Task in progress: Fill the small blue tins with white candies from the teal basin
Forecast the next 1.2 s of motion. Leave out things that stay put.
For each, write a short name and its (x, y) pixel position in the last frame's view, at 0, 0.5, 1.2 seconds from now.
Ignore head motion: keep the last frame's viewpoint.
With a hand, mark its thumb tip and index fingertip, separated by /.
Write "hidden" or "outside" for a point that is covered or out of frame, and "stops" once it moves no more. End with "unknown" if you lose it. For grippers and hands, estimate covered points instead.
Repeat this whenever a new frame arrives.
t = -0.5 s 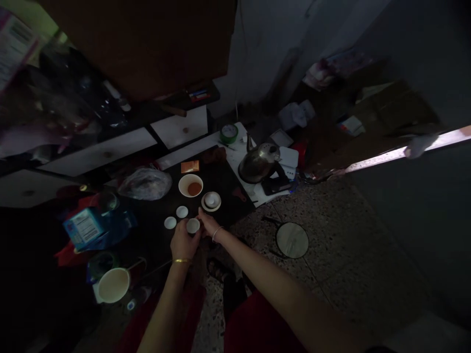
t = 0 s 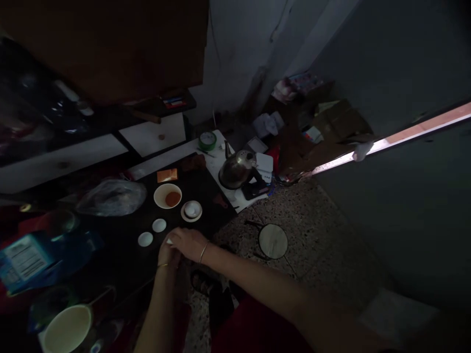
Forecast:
small white teacup: (171, 241) (189, 235) (189, 243)
right hand: (174, 242)/(170, 239) (189, 234)/(187, 231) (189, 242)/(186, 240)

